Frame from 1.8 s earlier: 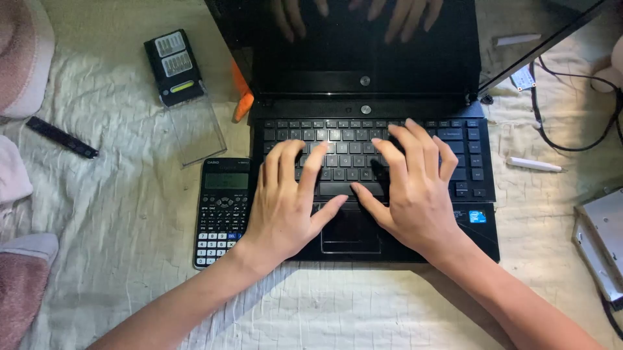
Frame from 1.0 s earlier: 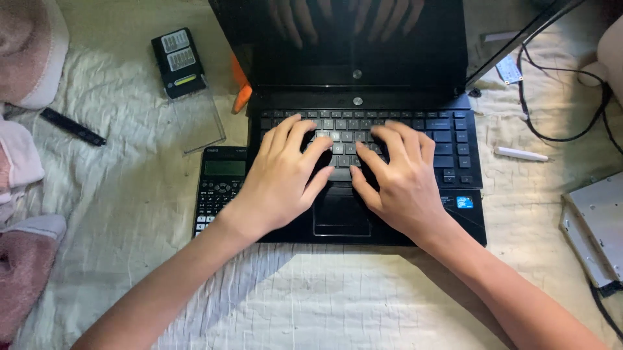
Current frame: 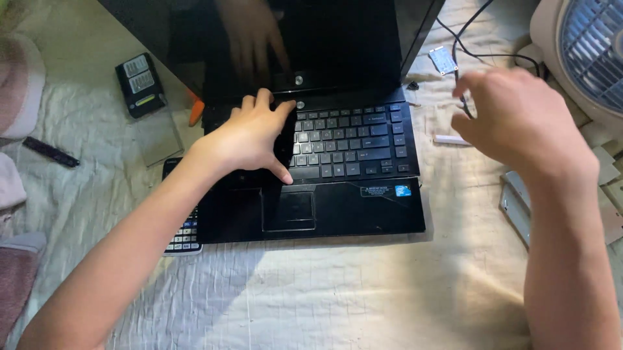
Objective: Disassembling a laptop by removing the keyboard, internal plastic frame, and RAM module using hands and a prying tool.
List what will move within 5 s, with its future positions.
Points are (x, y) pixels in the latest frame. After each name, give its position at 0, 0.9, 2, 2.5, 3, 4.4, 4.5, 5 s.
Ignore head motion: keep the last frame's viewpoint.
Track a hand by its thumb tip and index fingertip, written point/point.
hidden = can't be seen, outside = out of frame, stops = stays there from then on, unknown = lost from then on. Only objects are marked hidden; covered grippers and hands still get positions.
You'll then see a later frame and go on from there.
black laptop keyboard: (313, 146) (313, 146) (289, 144) (163, 168) (40, 191) (108, 212) stops
black palm rest panel with touchpad: (311, 209) (311, 209) (311, 209) (311, 209) (311, 209) (313, 224) stops
small white pen-shaped tool: (454, 140) (438, 140) hidden hidden hidden hidden hidden hidden
left hand: (285, 185)/(289, 102) (181, 100)/(181, 114) (195, 122)/(199, 126) unknown
right hand: (468, 123)/(464, 96) (432, 122)/(428, 117) (405, 121)/(425, 121) (414, 164)/(399, 137) (400, 179)/(418, 182) (430, 130)/(450, 143) stops

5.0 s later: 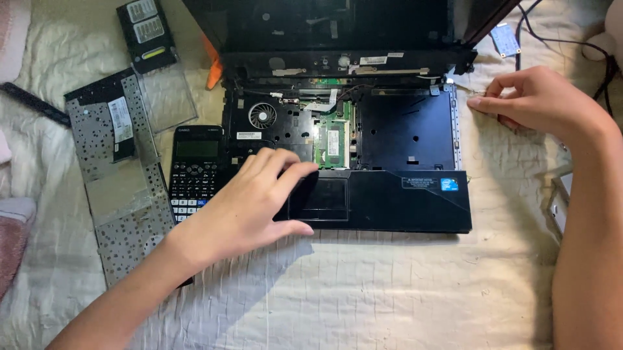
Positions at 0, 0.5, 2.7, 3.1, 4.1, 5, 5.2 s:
black palm rest panel with touchpad: (343, 200) (342, 202) hidden (107, 217) (105, 208) stops
long black plastic switch cover strip: (345, 62) (345, 62) (345, 62) (345, 62) (345, 62) (354, 68) (348, 78)
left hand: (309, 229)/(312, 165) (298, 239)/(313, 170) unknown
right hand: (470, 104)/(490, 120) (470, 106)/(489, 122) (483, 102)/(502, 118) (484, 100)/(501, 116) (489, 90)/(495, 91) (481, 86)/(482, 81) (487, 84)/(485, 79)

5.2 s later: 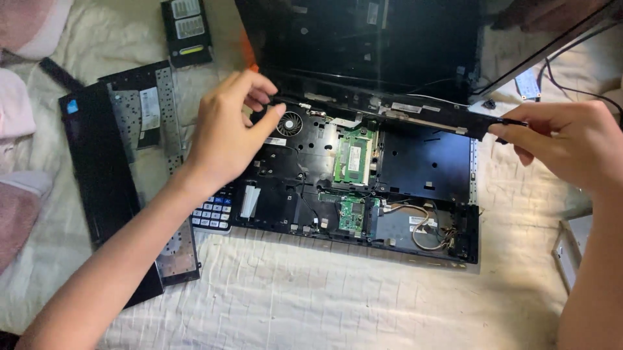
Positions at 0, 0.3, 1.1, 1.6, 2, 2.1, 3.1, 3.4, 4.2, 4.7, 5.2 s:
long black plastic switch cover strip: (382, 105) (344, 118) (72, 227) (62, 186) stops
small white pen-shaped tool: hidden hidden hidden hidden (341, 172) (335, 171) (282, 160) (271, 157) (266, 155) (263, 154) hidden
left hand: (277, 111)/(271, 96) (251, 163)/(228, 109) (77, 319)/(38, 285) (223, 154)/(218, 118) (271, 147)/(267, 112) (271, 146)/(263, 103) (273, 148)/(271, 103) (270, 148)/(268, 103) (269, 147)/(264, 106) (272, 144)/(266, 102) (265, 149)/(267, 101)
right hand: (502, 131)/(500, 127) (502, 155)/(494, 154) (501, 198)/(484, 184) (494, 206)/(503, 209) (323, 191)/(340, 180) (284, 165)/(291, 153) (268, 147)/(279, 150) (271, 135)/(292, 147) (267, 150)/(264, 136) (271, 145)/(271, 135) (260, 148)/(266, 145)

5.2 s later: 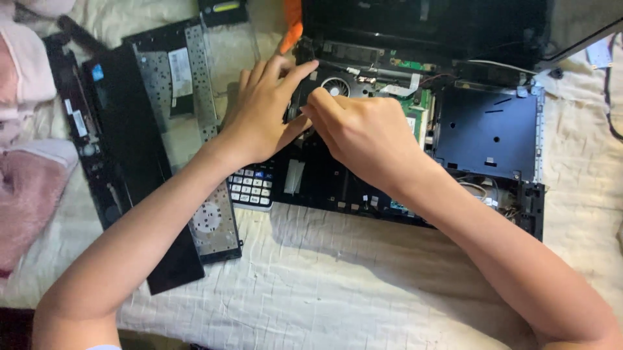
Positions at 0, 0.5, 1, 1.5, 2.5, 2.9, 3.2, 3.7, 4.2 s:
right hand: (312, 111)/(322, 107) (316, 116)/(316, 103) (317, 115)/(313, 112) (315, 116)/(309, 118) (314, 110)/(311, 102) (327, 125)/(305, 90) (317, 111)/(319, 102) (318, 124)/(304, 103) (318, 117)/(314, 98)

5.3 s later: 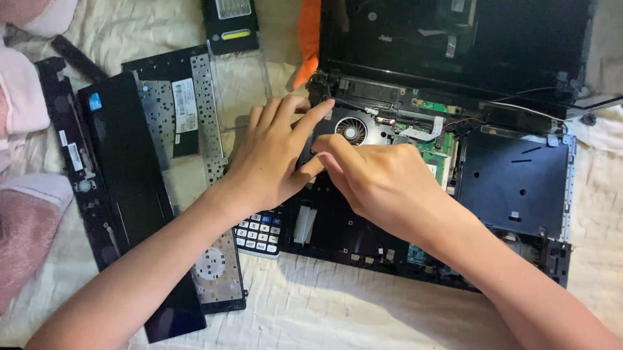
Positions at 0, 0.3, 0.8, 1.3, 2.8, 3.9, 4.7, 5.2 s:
right hand: (329, 157)/(327, 146) (341, 174)/(324, 138) (322, 165)/(323, 157) (329, 166)/(335, 158) (329, 165)/(320, 142) (331, 170)/(314, 146) (332, 164)/(342, 154) (343, 170)/(328, 154)

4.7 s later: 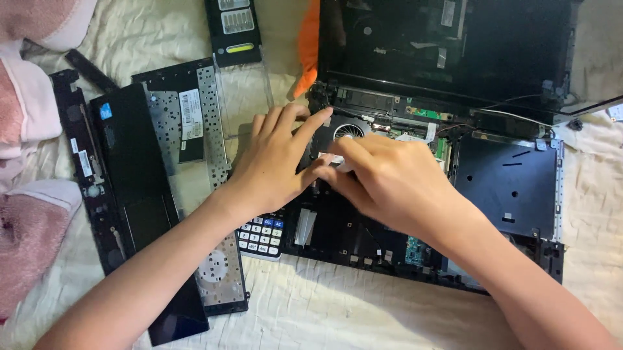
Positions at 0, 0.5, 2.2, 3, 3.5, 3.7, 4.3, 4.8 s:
right hand: (333, 168)/(342, 157) (344, 173)/(329, 158) (345, 187)/(346, 188) (333, 188)/(343, 184) (329, 186)/(330, 163) (338, 185)/(323, 166) (334, 200)/(305, 166) (337, 193)/(327, 173)

